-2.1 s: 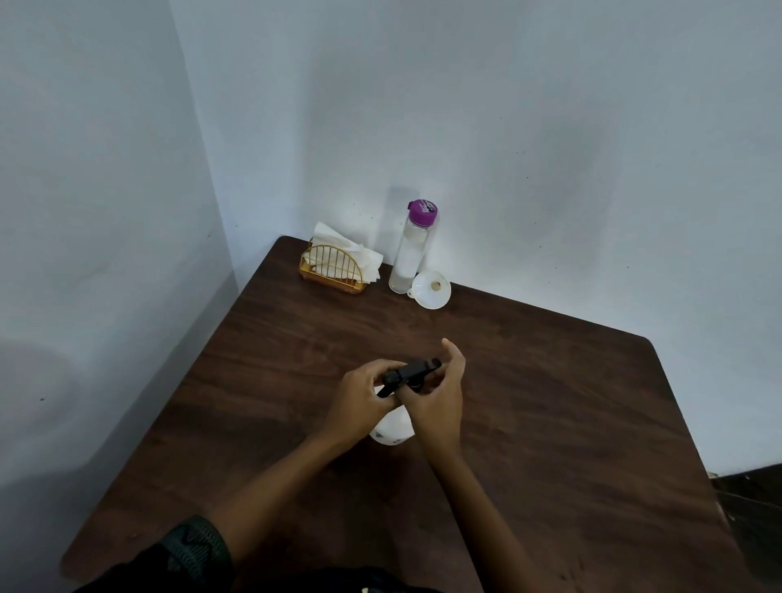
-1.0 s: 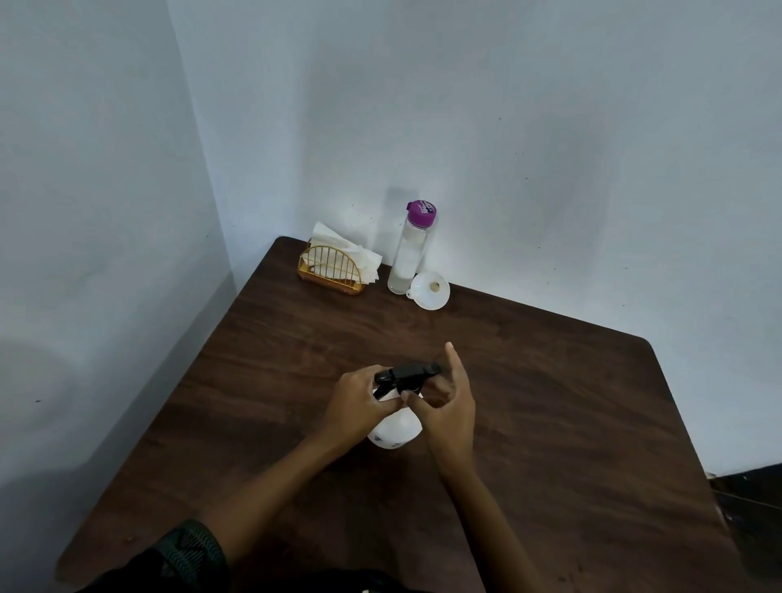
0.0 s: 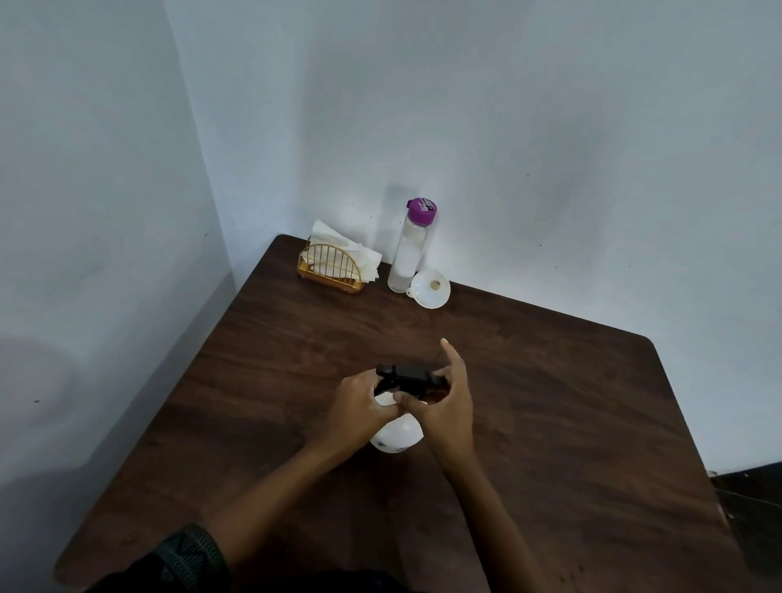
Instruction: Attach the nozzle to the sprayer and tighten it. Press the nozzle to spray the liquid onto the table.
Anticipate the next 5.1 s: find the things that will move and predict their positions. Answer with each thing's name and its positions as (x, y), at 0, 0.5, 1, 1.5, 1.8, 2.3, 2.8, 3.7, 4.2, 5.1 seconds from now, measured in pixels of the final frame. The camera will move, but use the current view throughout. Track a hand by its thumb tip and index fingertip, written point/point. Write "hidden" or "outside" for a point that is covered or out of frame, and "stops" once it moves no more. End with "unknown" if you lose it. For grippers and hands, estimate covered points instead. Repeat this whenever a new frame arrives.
white floral spray bottle with black trigger nozzle: (398, 428) (398, 427) (401, 429) (401, 430) (398, 431) (458, 478) (482, 522) (513, 537) (519, 540) (537, 535)
left hand: (407, 395)/(404, 375) (409, 398)/(403, 377) (409, 402)/(405, 377) (415, 404)/(400, 389) (406, 401)/(396, 395) (334, 412)/(336, 388) (378, 435)/(392, 420) (301, 417)/(312, 405) (309, 412)/(319, 401) (318, 409)/(328, 399)
right hand: (396, 396)/(439, 339) (401, 403)/(441, 345) (398, 407)/(414, 358) (399, 404)/(414, 386) (395, 400)/(412, 385) (447, 426)/(446, 403) (475, 429)/(461, 418) (455, 433)/(457, 444) (467, 439)/(464, 446) (488, 440)/(491, 455)

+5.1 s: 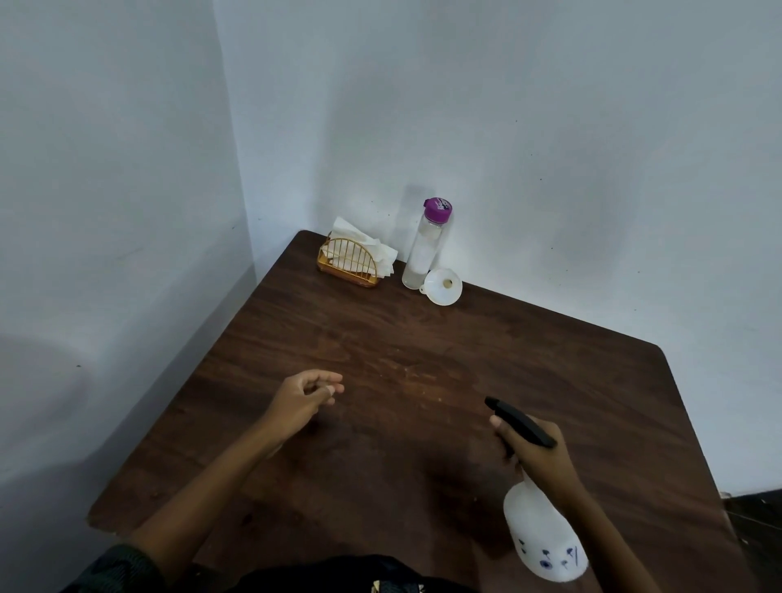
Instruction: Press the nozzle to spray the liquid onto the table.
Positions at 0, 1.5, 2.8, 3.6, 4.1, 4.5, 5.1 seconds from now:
white floral spray bottle with black trigger nozzle: (536, 514) (491, 494) (525, 498) (513, 481) (493, 481) (463, 487) (446, 459)
left hand: (333, 385)/(343, 376) (310, 386)/(321, 377) (331, 387)/(343, 379) (335, 385)/(347, 378) (338, 385)/(351, 377) (424, 370)/(434, 356) (440, 326)/(439, 334)
right hand: (493, 423)/(495, 438) (433, 408)/(442, 424) (490, 390)/(489, 410) (463, 387)/(465, 394) (451, 372)/(445, 401) (443, 366)/(418, 399) (446, 337)/(414, 367)

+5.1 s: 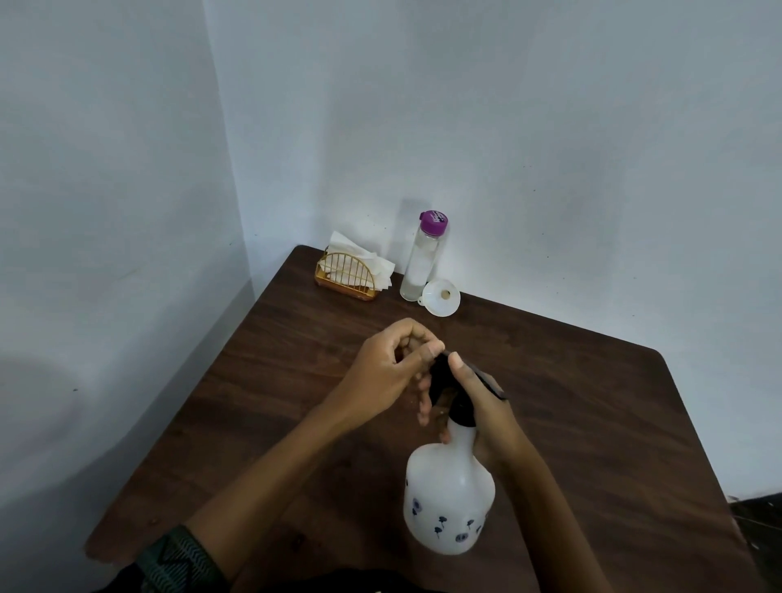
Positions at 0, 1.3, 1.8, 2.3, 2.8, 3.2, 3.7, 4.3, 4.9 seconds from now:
white floral spray bottle with black trigger nozzle: (451, 477) (465, 542) (467, 566) (464, 562) (455, 548) (463, 549) (461, 540) (455, 524) (476, 521)
left hand: (441, 341)/(440, 349) (442, 409)/(463, 409) (445, 435)/(453, 441) (445, 434)/(463, 432) (451, 420)/(458, 429) (455, 430)/(460, 434) (446, 412)/(462, 408) (451, 395)/(460, 385) (452, 390)/(460, 377)
right hand: (446, 352)/(415, 383) (437, 414)/(426, 440) (443, 429)/(431, 467) (446, 430)/(434, 465) (450, 427)/(431, 459) (458, 424)/(432, 459) (467, 411)/(430, 435) (474, 387)/(430, 424) (481, 378)/(436, 424)

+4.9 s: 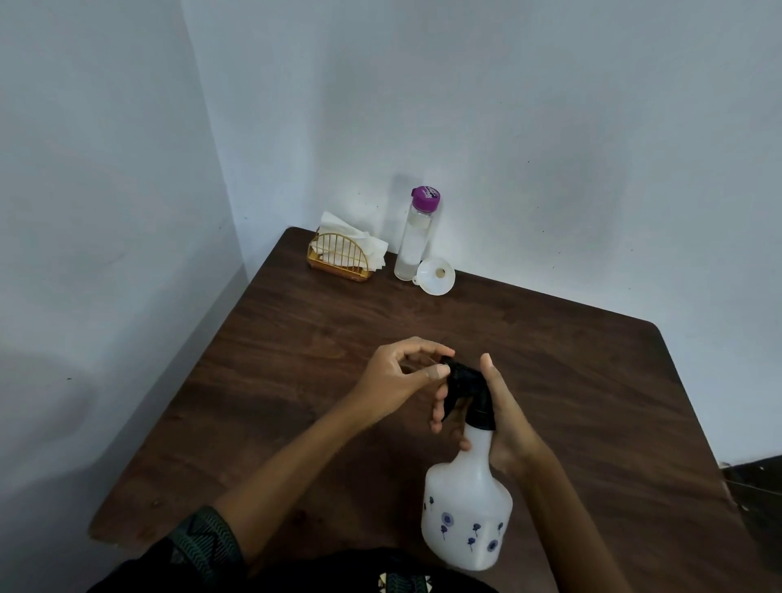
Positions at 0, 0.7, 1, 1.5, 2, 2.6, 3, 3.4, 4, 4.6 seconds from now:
white floral spray bottle with black trigger nozzle: (469, 493) (484, 479) (497, 490) (487, 479) (481, 474) (471, 462) (472, 459) (471, 463) (471, 469) (471, 470)
left hand: (445, 366)/(452, 353) (402, 321)/(406, 360) (372, 369)/(378, 381) (427, 351)/(430, 361) (431, 346)/(440, 343) (431, 331)/(439, 351) (441, 345)/(449, 328) (444, 353)/(452, 333) (448, 344)/(454, 339) (415, 367)/(414, 326)
right hand: (473, 353)/(429, 400) (468, 355)/(439, 389) (459, 359)/(444, 404) (456, 351)/(427, 388) (463, 346)/(429, 391) (462, 333)/(424, 378) (467, 331)/(427, 376) (466, 334)/(425, 381) (464, 338)/(424, 384) (448, 358)/(435, 382)

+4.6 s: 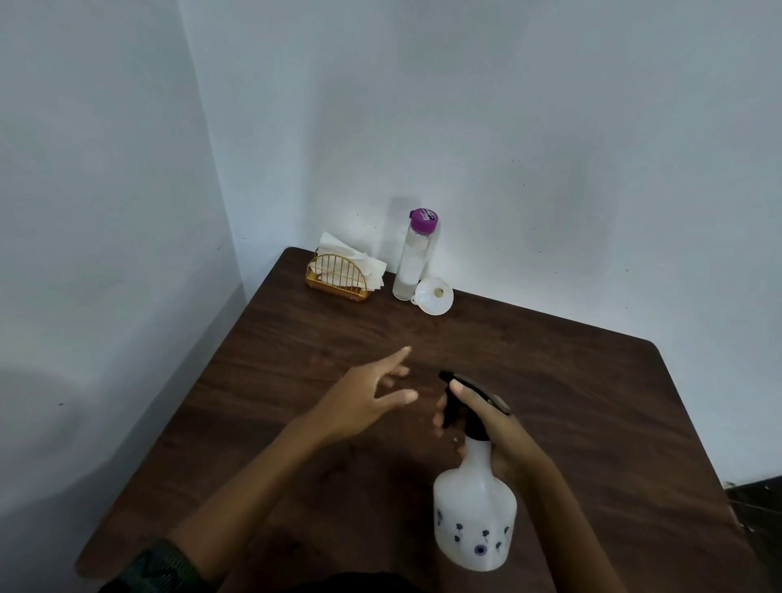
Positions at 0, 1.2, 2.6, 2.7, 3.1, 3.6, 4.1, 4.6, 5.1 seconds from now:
white floral spray bottle with black trigger nozzle: (474, 499) (496, 496) (515, 489) (504, 484) (475, 476) (443, 473) (489, 500) (498, 473) (445, 423)
left hand: (416, 392)/(414, 349) (389, 464)/(398, 447) (389, 452)/(398, 438) (392, 451)/(400, 437) (391, 448)/(399, 434) (381, 448)/(390, 434) (386, 450)/(395, 435) (414, 451)/(421, 430) (448, 437)/(447, 386)
right hand: (448, 383)/(435, 407) (450, 397)/(445, 420) (472, 392)/(466, 397) (477, 380)/(474, 395) (441, 373)/(436, 387) (412, 368)/(413, 390) (451, 401)/(452, 410) (501, 364)/(487, 386) (444, 368)/(454, 344)

